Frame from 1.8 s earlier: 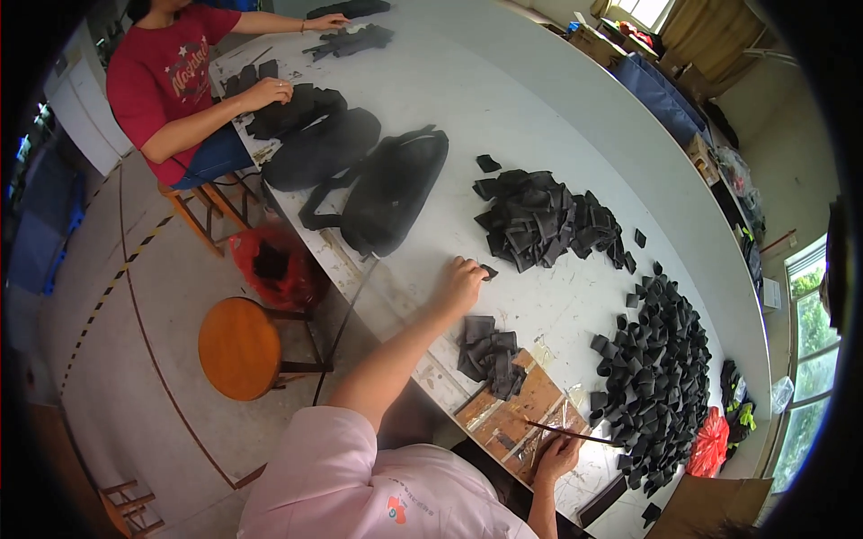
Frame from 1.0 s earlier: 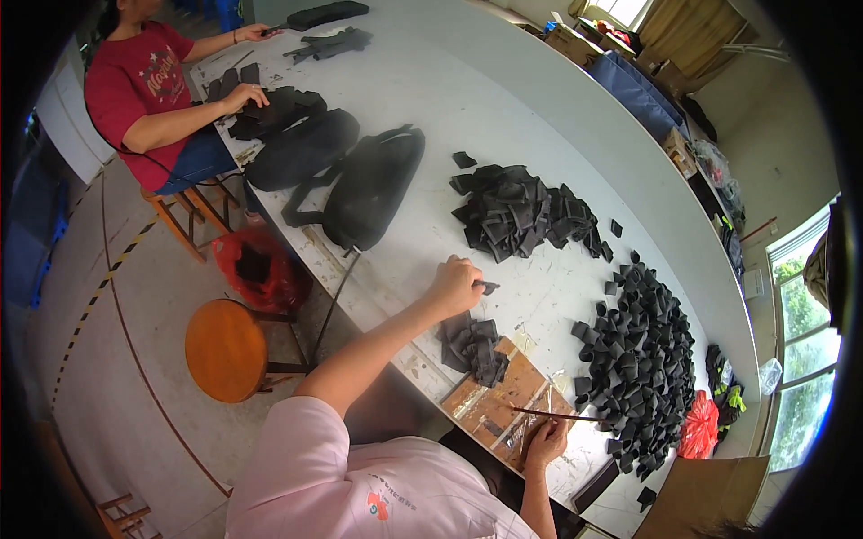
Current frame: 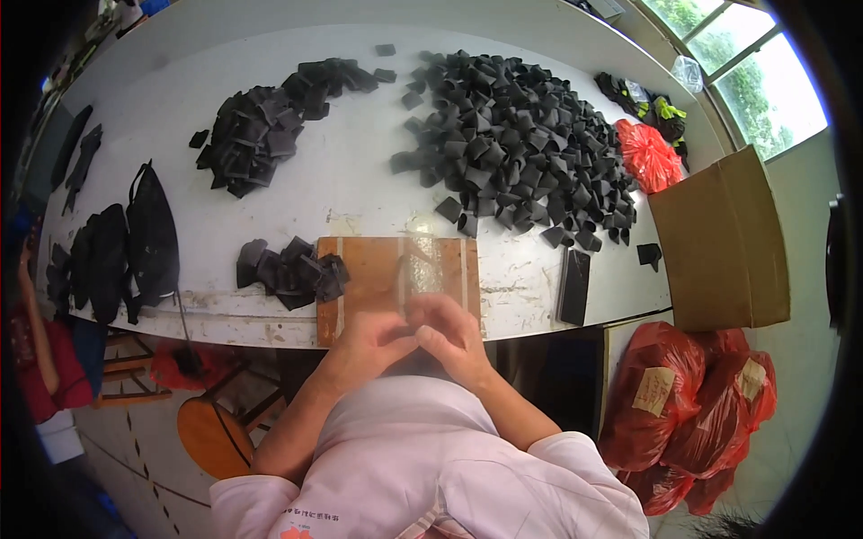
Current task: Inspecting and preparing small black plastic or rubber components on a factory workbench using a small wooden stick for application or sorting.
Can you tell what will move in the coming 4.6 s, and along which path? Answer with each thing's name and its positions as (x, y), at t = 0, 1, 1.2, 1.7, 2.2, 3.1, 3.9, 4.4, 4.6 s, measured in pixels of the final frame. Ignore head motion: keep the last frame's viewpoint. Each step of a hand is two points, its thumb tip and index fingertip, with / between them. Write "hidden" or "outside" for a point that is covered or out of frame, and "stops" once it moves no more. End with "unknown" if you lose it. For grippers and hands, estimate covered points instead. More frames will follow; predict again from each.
small black fabric loop: (312, 258) (391, 313) (379, 316) (393, 320) (406, 325) hidden (399, 293) (417, 312) (400, 322)
left hand: (424, 339)/(419, 340) (352, 310)/(356, 320) (368, 313)/(370, 322) (403, 314)/(396, 317) (401, 308)/(395, 314) (396, 307)/(387, 301) (392, 293)/(387, 286) (397, 310)/(400, 303) (389, 317)/(387, 309)
right hand: (426, 327)/(419, 306) (393, 317)/(397, 312) (392, 324)/(392, 320) (395, 326)/(419, 316) (406, 303)/(425, 316) (401, 303)/(408, 306) (410, 297)/(414, 294) (428, 301)/(434, 312) (412, 310)/(419, 326)

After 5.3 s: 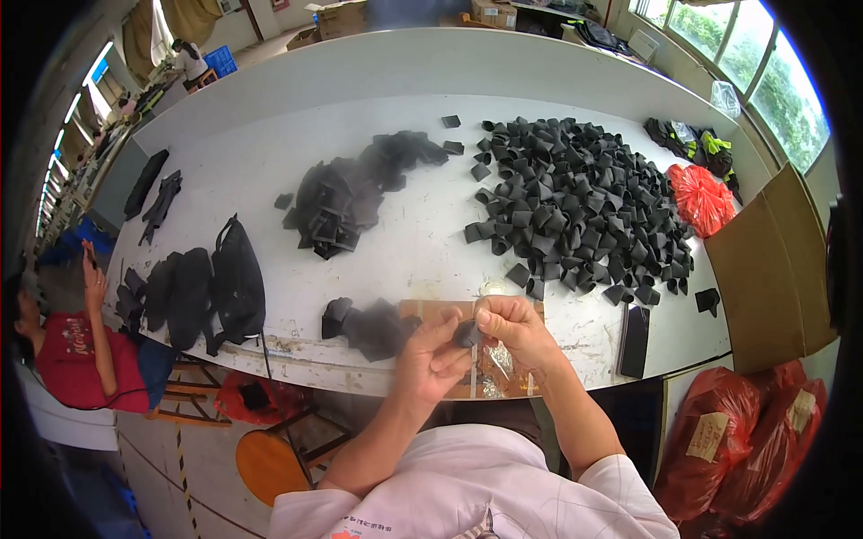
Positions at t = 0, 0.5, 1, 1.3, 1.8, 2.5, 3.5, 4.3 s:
small black fabric loop: (467, 333) (482, 331) (453, 319) (462, 324) (454, 328) (467, 324) (350, 297) (334, 318)
left hand: (451, 322)/(458, 319) (473, 326)/(474, 308) (422, 317)/(424, 313) (442, 320)/(441, 318) (432, 322)/(435, 321) (450, 328)/(452, 314) (339, 302)/(334, 300) (460, 362)/(461, 355)
right hand: (480, 313)/(480, 333) (486, 322)/(491, 307) (475, 335)/(480, 324) (472, 336)/(478, 321) (471, 335)/(477, 325) (473, 337)/(476, 315) (535, 320)/(531, 323) (467, 378)/(460, 376)

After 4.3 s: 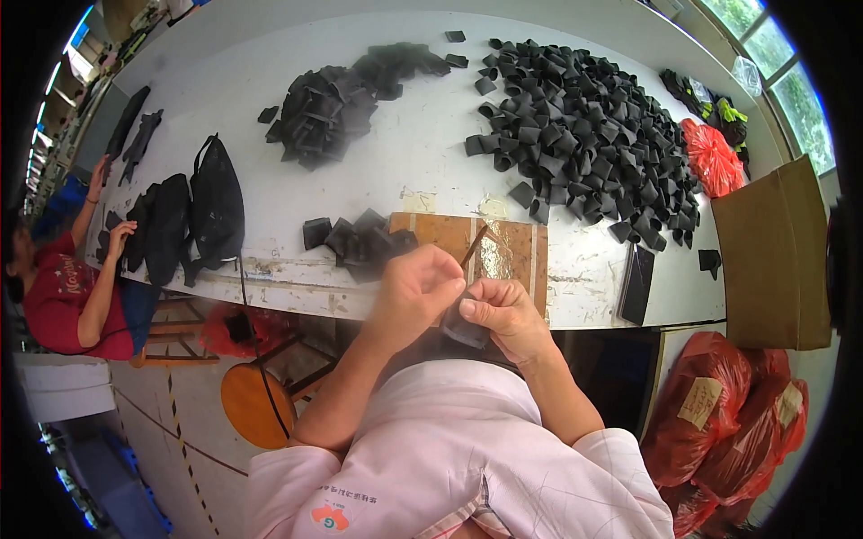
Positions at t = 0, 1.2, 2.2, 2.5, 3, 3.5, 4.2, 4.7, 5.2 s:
small black fabric loop: (317, 233) (317, 233) (317, 233) (317, 233) (317, 233) (317, 233) (304, 221) (398, 215) (398, 215)
small black fabric loop: (465, 323) (460, 278) (470, 251) (473, 245) (451, 223) (468, 232) hidden hidden hidden
small black fabric loop: hidden hidden hidden hidden hidden hidden hidden (406, 242) (464, 284)
left hand: (457, 281)/(458, 273) (450, 278)/(446, 270) (447, 241)/(453, 230) (460, 236)/(453, 198) (413, 215)/(420, 217) (455, 237)/(457, 230) (304, 225)/(297, 226) (392, 227)/(397, 216) (437, 270)/(440, 266)
right hand: (464, 301)/(456, 298) (472, 273)/(472, 273) (481, 231)/(478, 251) (490, 241)/(498, 222) (471, 245)/(485, 227) (482, 246)/(484, 237) (479, 283)/(473, 295) (460, 307)/(460, 302) (460, 296)/(466, 287)

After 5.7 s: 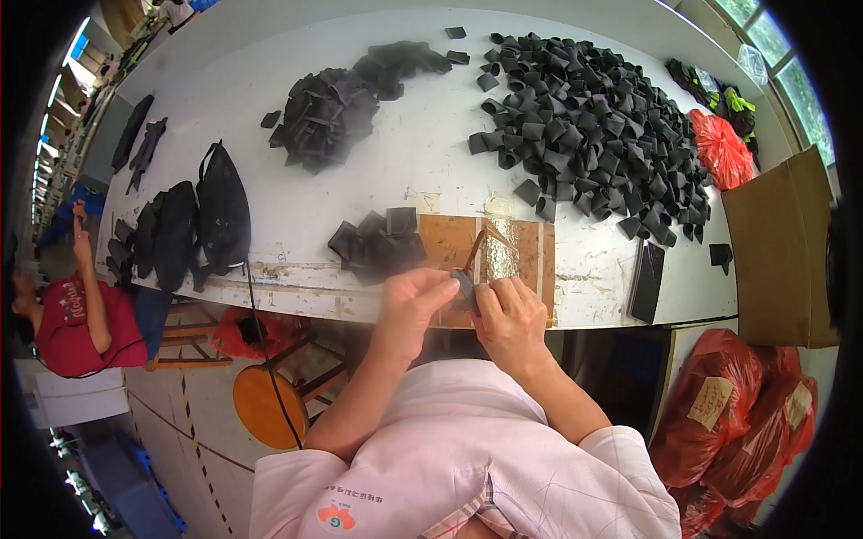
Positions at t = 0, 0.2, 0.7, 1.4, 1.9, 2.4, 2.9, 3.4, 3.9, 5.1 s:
small black fabric loop: (462, 290) (471, 285) (464, 272) (477, 271) (474, 249) (451, 237) (450, 240) (522, 237) (478, 269) hidden
left hand: (453, 283)/(457, 284) (460, 285)/(461, 289) (452, 278)/(449, 272) (443, 272)/(449, 240) (466, 240)/(463, 212) (415, 225)/(426, 228) (417, 225)/(428, 232) (448, 273)/(440, 246) (463, 273)/(458, 270) (418, 249)/(416, 248)
right hand: (474, 308)/(481, 292) (462, 313)/(479, 285) (475, 289)/(476, 282) (490, 239)/(484, 265) (485, 244)/(501, 222) (473, 252)/(484, 239) (475, 248)/(480, 242) (526, 249)/(525, 269) (494, 287)/(504, 280) (463, 295)/(468, 285)

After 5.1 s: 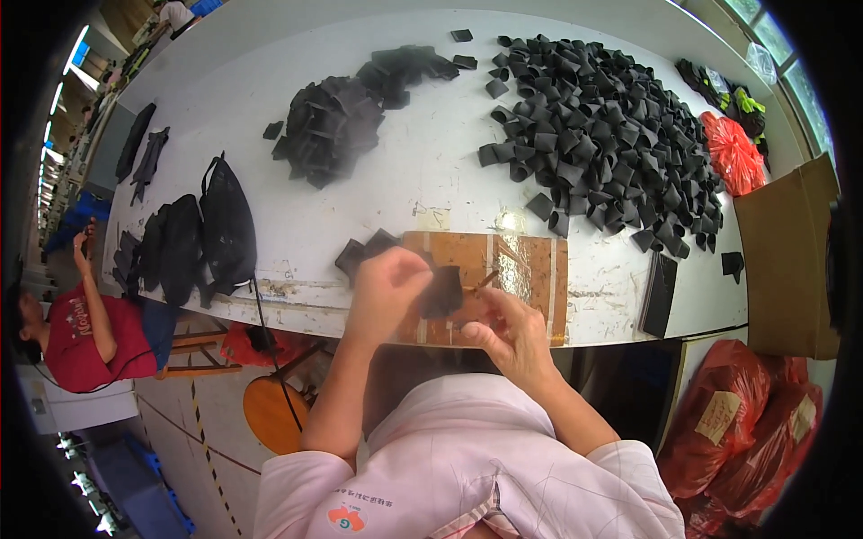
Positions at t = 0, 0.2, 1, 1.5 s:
small black fabric loop: (442, 291) (472, 333) (479, 346) (473, 317)
left hand: (426, 272)/(424, 271) (459, 305)/(461, 299) (469, 335)/(470, 333) (458, 315)/(453, 305)
right hand: (473, 321)/(478, 310) (486, 307)/(483, 312) (491, 313)/(499, 308) (486, 312)/(488, 308)

